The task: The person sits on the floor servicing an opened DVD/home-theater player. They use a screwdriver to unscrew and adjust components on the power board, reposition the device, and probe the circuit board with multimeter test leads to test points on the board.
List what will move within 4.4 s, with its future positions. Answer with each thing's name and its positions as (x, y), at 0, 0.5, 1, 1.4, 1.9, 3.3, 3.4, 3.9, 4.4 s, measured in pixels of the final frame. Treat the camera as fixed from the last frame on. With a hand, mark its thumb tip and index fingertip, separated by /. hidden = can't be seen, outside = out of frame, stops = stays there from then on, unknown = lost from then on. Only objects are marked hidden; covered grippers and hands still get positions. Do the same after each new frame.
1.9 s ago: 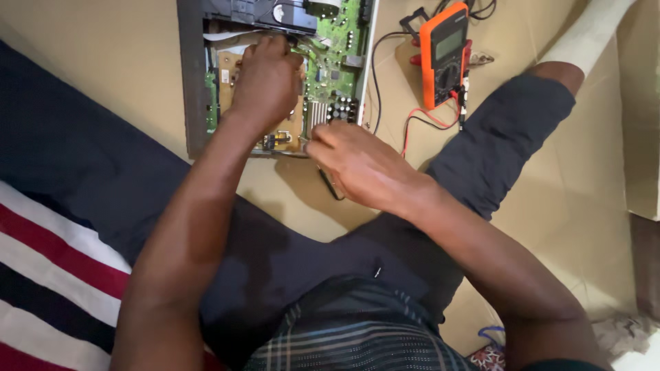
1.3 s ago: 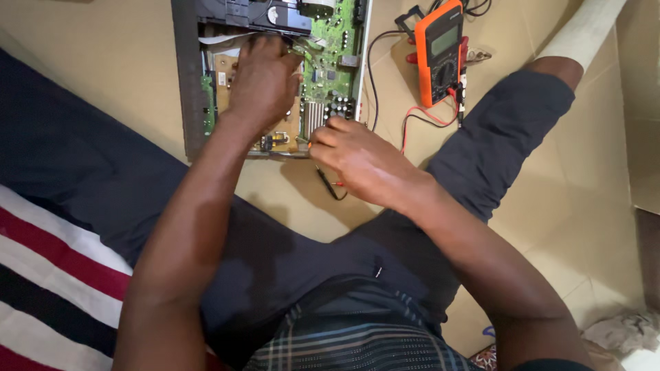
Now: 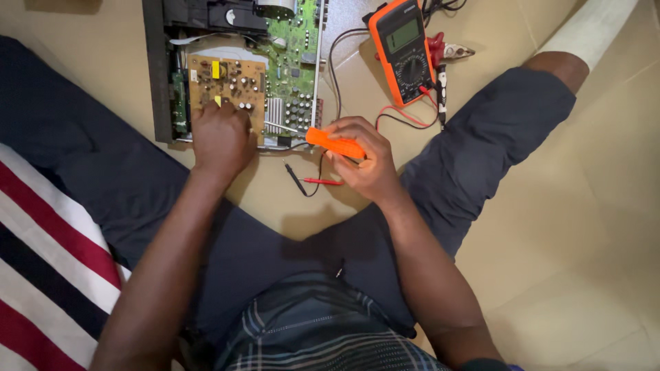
orange-handled screwdriver: (326, 141) (328, 141) (330, 139) (328, 138) (278, 166) (258, 171) (258, 171) (257, 174) (304, 163)
brown power circuit board: (227, 95) (227, 98) (226, 102) (221, 102) (219, 102) (212, 101) (211, 102) (209, 104) (210, 110)
power cord with white connector: (273, 149) (273, 149) (273, 149) (273, 149) (251, 152) (219, 149) (215, 151) (196, 156) (141, 170)
left hand: (248, 132)/(244, 125) (245, 134)/(243, 128) (226, 118)/(231, 115) (243, 139)/(238, 139) (239, 141)/(237, 139) (235, 141)/(235, 137) (234, 139)/(233, 135) (227, 140)/(233, 135) (133, 104)/(110, 86)
right hand: (332, 154)/(333, 137) (335, 155)/(335, 137) (338, 151)/(338, 135) (331, 148)/(340, 127) (263, 178)/(257, 151) (245, 175)/(240, 135) (241, 174)/(236, 134) (232, 178)/(239, 133) (278, 148)/(291, 151)

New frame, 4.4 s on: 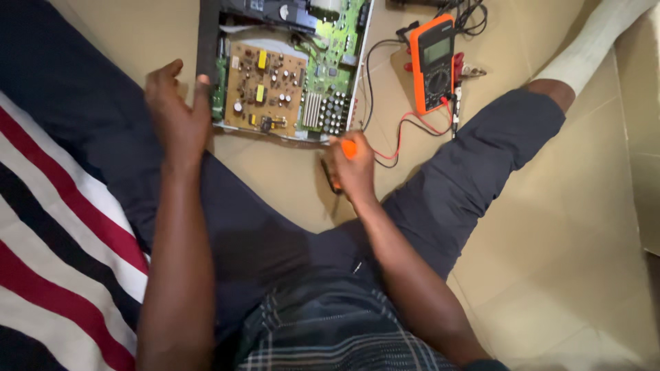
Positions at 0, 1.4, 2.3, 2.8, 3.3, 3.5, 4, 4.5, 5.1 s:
orange-handled screwdriver: (349, 150) (308, 174) (295, 192) stops
power cord with white connector: (286, 136) (286, 136) (264, 102) (277, 102) (261, 111) (260, 115) (251, 127) (246, 131) hidden
left hand: (201, 76)/(180, 56) (272, 107)/(266, 98) (287, 124)/(295, 113) (300, 129)/(301, 120) (294, 130)/(295, 121) (297, 129)/(292, 122) (297, 129)/(292, 124) (293, 127)/(292, 121) (295, 112)/(298, 110)
right hand: (327, 134)/(337, 138) (293, 165)/(294, 154) (310, 143)/(306, 127) (314, 110)/(319, 108) (300, 108)/(315, 120) (289, 110)/(313, 107) (282, 119)/(303, 109) (279, 99)/(301, 83) (284, 126)/(300, 102)

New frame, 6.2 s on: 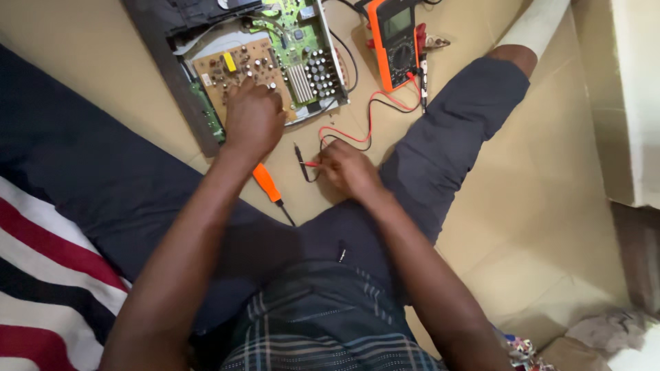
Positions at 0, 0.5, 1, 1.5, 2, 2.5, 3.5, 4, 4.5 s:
red multimeter probe: (315, 165) (326, 120) (298, 115) stops
right hand: (321, 162)/(319, 153) (329, 122)/(328, 114) (305, 113)/(305, 109) stops

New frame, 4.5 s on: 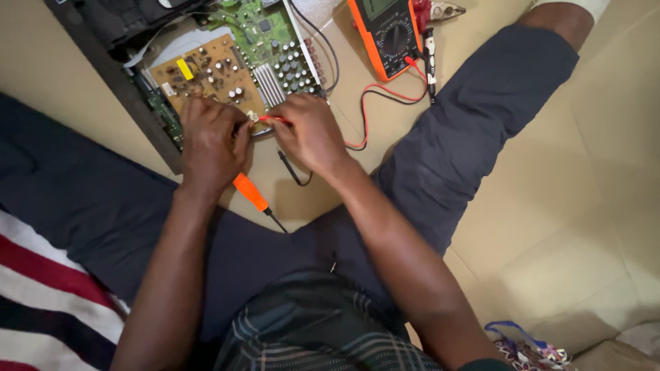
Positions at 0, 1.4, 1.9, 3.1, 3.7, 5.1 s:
opened DVD player: (196, 60) (196, 60) (194, 60) (189, 50) (188, 55) (184, 43)
brown power circuit board: (206, 88) (212, 96) (212, 96) (222, 99) stops
red multimeter probe: (271, 120) (318, 160) (308, 159) hidden hidden hidden
power cord with white connector: (253, 116) (271, 150) (252, 139) (251, 115) stops
left hand: (247, 127)/(241, 122) (280, 192)/(273, 156) (245, 166)/(231, 139) (234, 45)/(220, 24) (219, 78)/(212, 44) (203, 88)/(187, 39)
right hand: (272, 123)/(271, 116) (320, 165)/(316, 155) (307, 143)/(308, 128) (291, 136)/(291, 124) (291, 138)/(291, 124) (262, 106)/(261, 86)

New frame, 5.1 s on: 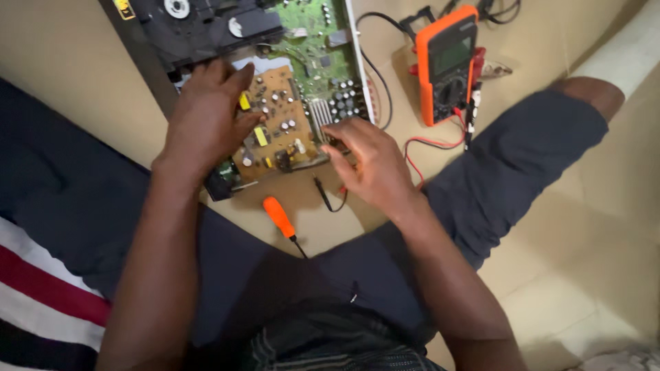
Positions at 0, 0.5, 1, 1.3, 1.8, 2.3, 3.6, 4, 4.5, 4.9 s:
brown power circuit board: (268, 122) (263, 124) (262, 123) (266, 123) (264, 123) (262, 124) (254, 124) stops
left hand: (257, 118)/(249, 68) (251, 112)/(246, 76) (251, 110)/(248, 80) (254, 111)/(246, 79) (250, 112)/(244, 84) (248, 111)/(242, 83) (249, 106)/(243, 82) (251, 111)/(241, 81) (248, 107)/(244, 80) (249, 105)/(247, 76)
right hand: (327, 152)/(329, 132) (297, 158)/(296, 133) (298, 152)/(301, 142) (302, 152)/(296, 141) (305, 153)/(294, 143) (300, 156)/(292, 145) (296, 154)/(289, 149) (298, 155)/(291, 145) (298, 157)/(291, 148) (296, 161)/(292, 153)

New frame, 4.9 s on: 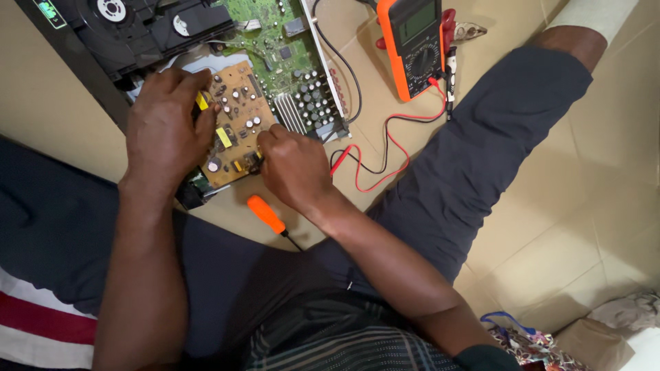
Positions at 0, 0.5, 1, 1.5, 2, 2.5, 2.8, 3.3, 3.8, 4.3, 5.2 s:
left hand: (214, 108)/(205, 78) (214, 108)/(205, 85) (218, 110)/(203, 84) (217, 113)/(203, 81) (217, 109)/(203, 84) (218, 110)/(204, 84) (216, 105)/(205, 81) (215, 107)/(206, 77) (216, 104)/(208, 64) (218, 107)/(220, 66) (216, 105)/(223, 69)
right hand: (273, 158)/(267, 151) (275, 151)/(266, 145) (276, 152)/(266, 142) (276, 153)/(261, 134) (274, 151)/(260, 132) (277, 151)/(265, 135) stops

